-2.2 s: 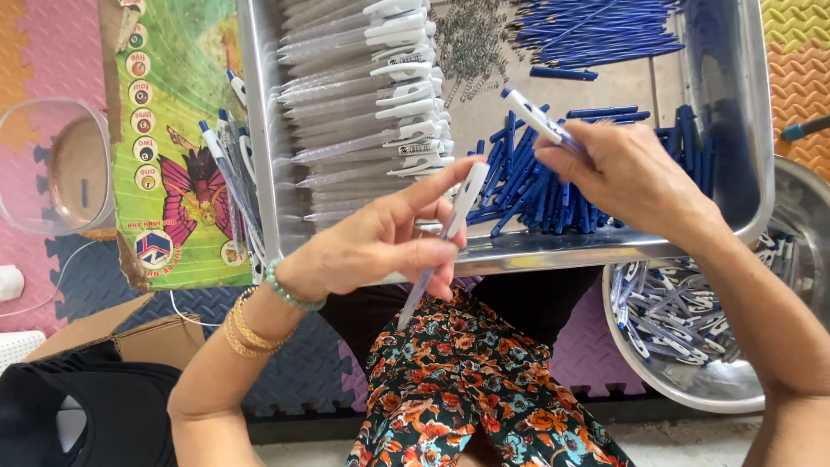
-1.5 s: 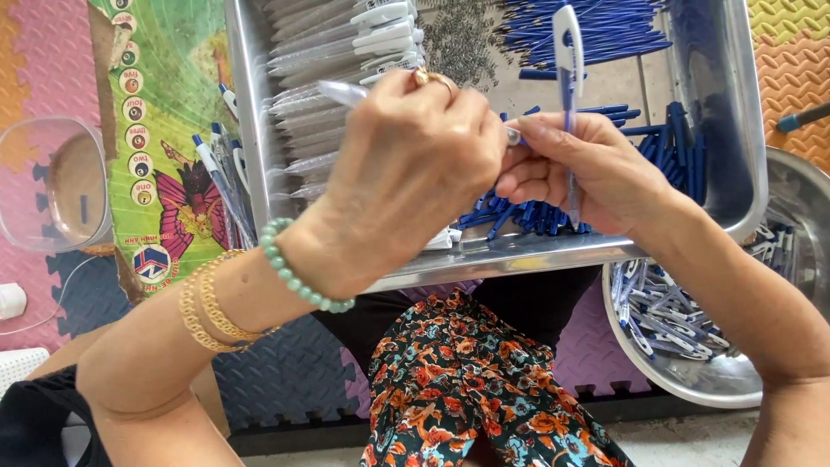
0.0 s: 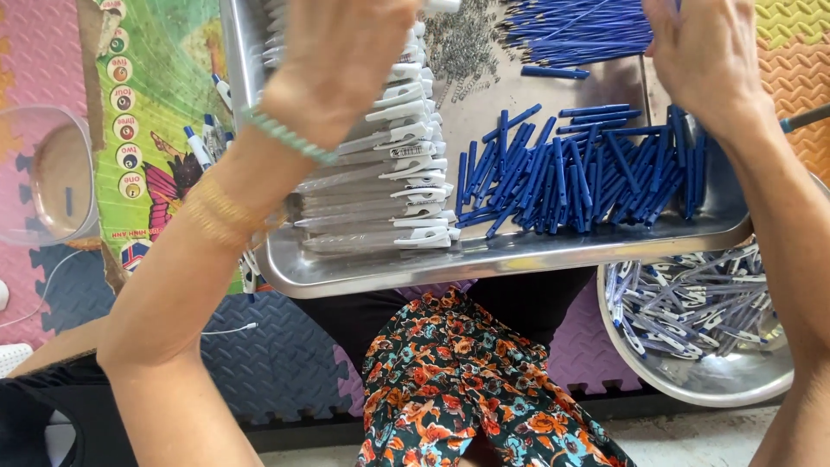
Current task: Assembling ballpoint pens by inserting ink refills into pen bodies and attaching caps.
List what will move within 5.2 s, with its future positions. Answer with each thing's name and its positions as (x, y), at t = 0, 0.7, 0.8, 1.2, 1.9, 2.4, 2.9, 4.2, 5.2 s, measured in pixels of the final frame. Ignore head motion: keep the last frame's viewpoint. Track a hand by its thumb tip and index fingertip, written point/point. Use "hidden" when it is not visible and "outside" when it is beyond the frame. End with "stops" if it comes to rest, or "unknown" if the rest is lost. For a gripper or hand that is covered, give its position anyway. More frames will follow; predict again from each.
white and blue retractable pen: hidden (575, 86) (591, 88) (576, 178) (450, 166) (423, 189) (424, 184) (573, 184) (607, 93)
clear pen barrel with white clip: (431, 5) (375, 178) (367, 183) (367, 183) (373, 209) (363, 213) (357, 221) hidden hidden
clear pen barrel with white clip: (204, 157) (204, 157) (204, 157) (225, 191) (191, 193) (311, 205) (291, 204) (418, 232) (451, 225)
blue pen plunger: (189, 131) (189, 131) (189, 131) (196, 128) (150, 108) (294, 99) (261, 100) (417, 145) (489, 125)
left hand: (381, 1)/(391, 11) (357, 181)/(366, 166) (307, 165)/(312, 139) (221, 176)/(198, 157) (190, 182)/(181, 147) (329, 226)/(328, 155) (310, 223)/(303, 155) (425, 251)/(437, 191) (450, 237)/(477, 178)
right hand: (653, 1)/(659, 9) (599, 105)/(583, 83) (610, 112)/(606, 89) (595, 194)/(557, 158) (473, 162)/(466, 146) (452, 190)/(419, 166) (443, 209)/(457, 195) (465, 214)/(489, 188) (520, 130)/(493, 109)

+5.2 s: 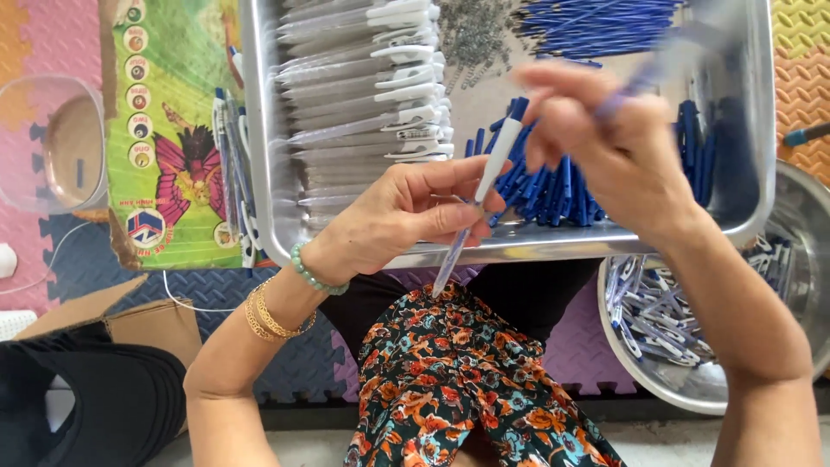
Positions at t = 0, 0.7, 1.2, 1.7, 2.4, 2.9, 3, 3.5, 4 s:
white and blue retractable pen: (642, 80) (597, 97) (603, 97) (650, 90) (688, 56) (699, 64) (702, 66) (713, 75) (689, 105)
clear pen barrel with white clip: (476, 205) (450, 254) (362, 126) (426, 67) (466, 34) (498, 36) (497, 31) (410, 186) (396, 224)
thin blue ink refill: hidden hidden hidden (562, 124) (581, 72) hidden hidden hidden hidden
left hand: (471, 219)/(501, 162) (453, 256)/(490, 160) (495, 129)/(482, 143) (488, 78)/(480, 89) (458, 37)/(479, 14) (496, 39)/(503, 28) (484, 38)/(492, 18) (408, 194)/(414, 176) (389, 245)/(392, 210)
right hand: (549, 115)/(523, 92) (604, 126)/(598, 133) (564, 122)/(517, 135) (594, 133)/(573, 132) (627, 74)/(622, 76) (677, 14)/(678, 25) (669, 14)/(682, 31) (672, 83)/(660, 67) (643, 119)/(634, 102)

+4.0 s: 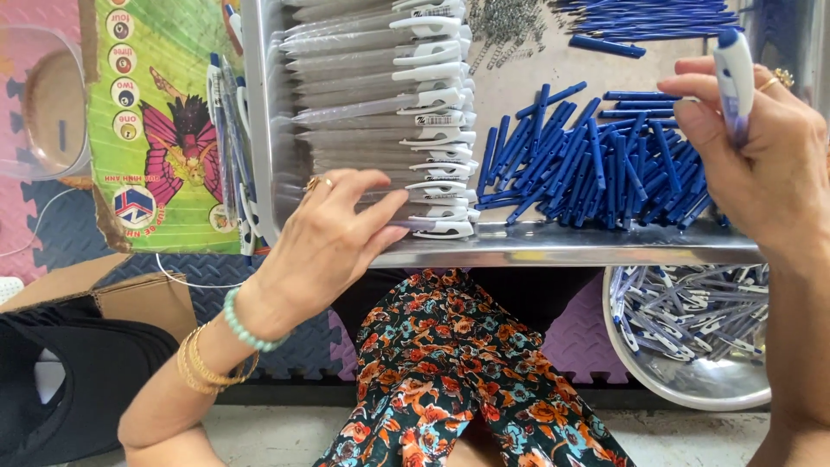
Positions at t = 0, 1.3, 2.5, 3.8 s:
white and blue retractable pen: (734, 93) (768, 167) (654, 206) (758, 87)
clear pen barrel with white clip: hidden (182, 106) (462, 209) (446, 273)
blue pen plunger: hidden outside (481, 110) (626, 120)
left hand: (396, 229)/(402, 193) (182, 119)/(168, 71) (466, 231)/(488, 169) (452, 283)/(503, 178)
right hand: (681, 106)/(673, 87) outside/(746, 143) (492, 198)/(522, 188) (669, 76)/(660, 92)

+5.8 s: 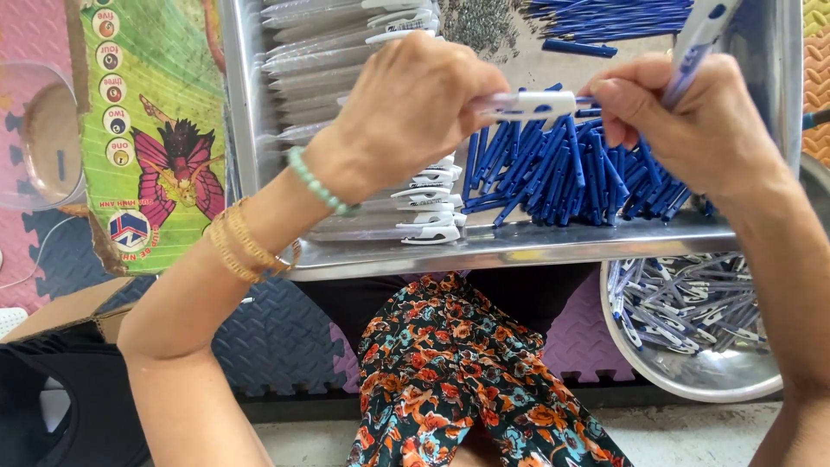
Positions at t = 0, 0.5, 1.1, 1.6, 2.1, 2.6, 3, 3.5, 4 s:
white and blue retractable pen: (690, 58) (693, 10) (685, 80) (753, 135) (749, 148) (701, 196) (668, 146) (698, 171) (658, 204)
clear pen barrel with white clip: (480, 105) (495, 15) (378, 214) (345, 223) (345, 223) (345, 223) hidden hidden hidden
white and blue retractable pen: hidden hidden hidden (230, 224) (191, 194) (260, 159) (465, 194) (479, 203) (476, 201)
left hand: (481, 98)/(493, 99) (473, 40)/(476, 15) (388, 212)/(393, 184) (229, 142)/(215, 115) (174, 151)/(177, 127) (235, 153)/(209, 99) (403, 237)/(391, 212) (470, 224)/(496, 180) (472, 228)/(492, 155)
right hand: (606, 90)/(594, 95) (696, 13)/(703, 9) (654, 63)/(639, 45) (694, 95)/(676, 80) (709, 102)/(674, 97) (632, 156)/(581, 186) (549, 187)/(532, 166) (589, 166)/(564, 144) (530, 200)/(550, 180)

